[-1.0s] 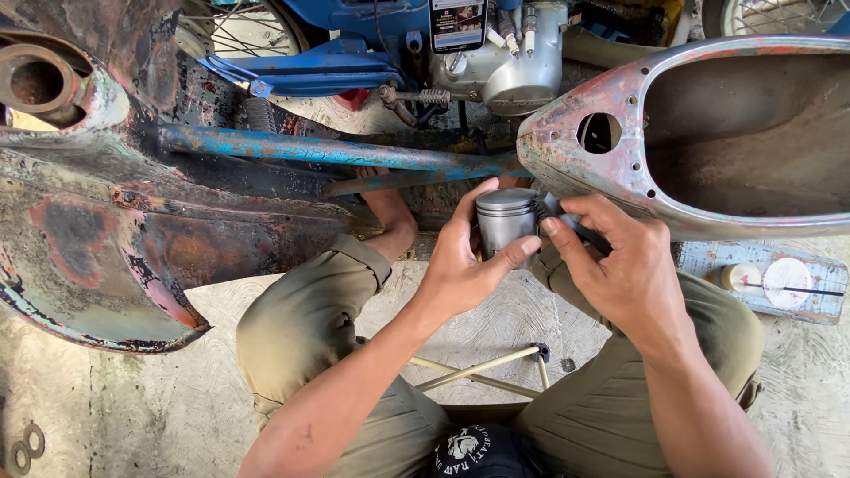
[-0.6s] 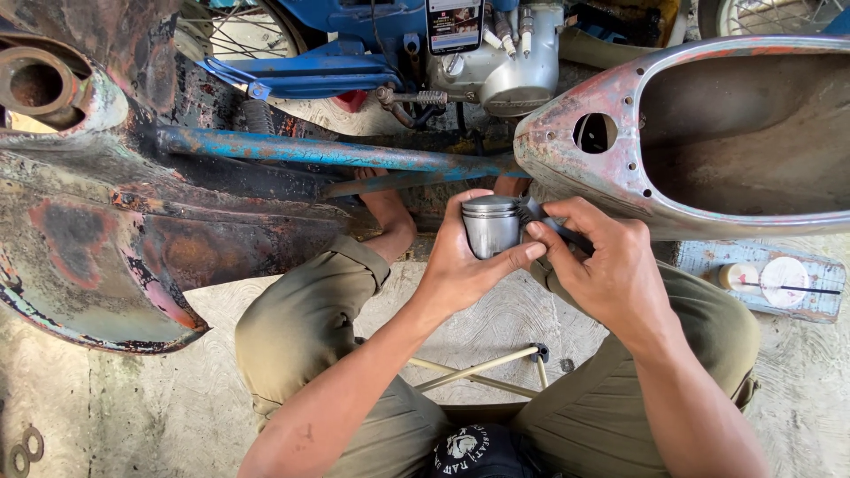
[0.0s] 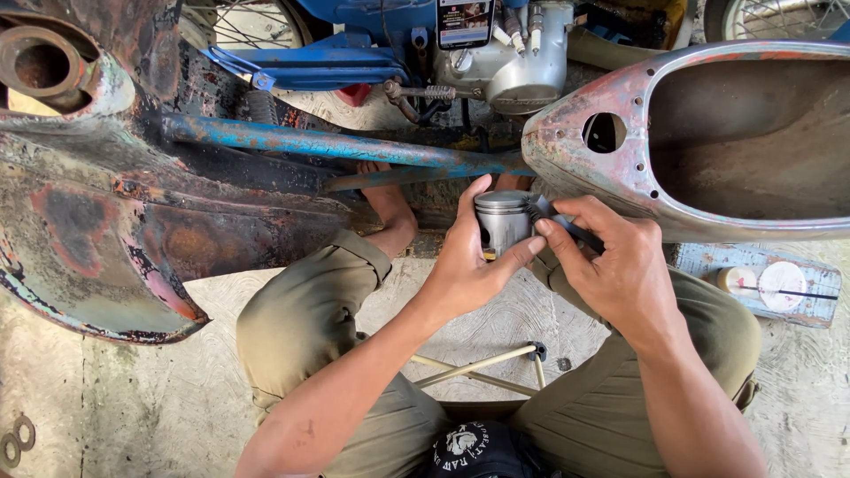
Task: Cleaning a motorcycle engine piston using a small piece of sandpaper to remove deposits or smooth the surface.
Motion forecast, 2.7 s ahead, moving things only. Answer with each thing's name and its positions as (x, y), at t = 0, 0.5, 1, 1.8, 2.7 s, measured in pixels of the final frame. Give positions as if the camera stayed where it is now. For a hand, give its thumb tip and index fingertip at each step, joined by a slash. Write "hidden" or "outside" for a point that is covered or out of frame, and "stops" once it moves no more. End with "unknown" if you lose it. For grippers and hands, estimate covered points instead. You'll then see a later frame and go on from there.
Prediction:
left hand: (537, 241)/(492, 177) (538, 242)/(488, 174) (542, 253)/(488, 174) (546, 252)/(493, 181) (534, 244)/(502, 193)
right hand: (545, 226)/(553, 214) (544, 227)/(553, 214) (543, 232)/(548, 216) (543, 233)/(554, 221) (554, 242)/(558, 222)

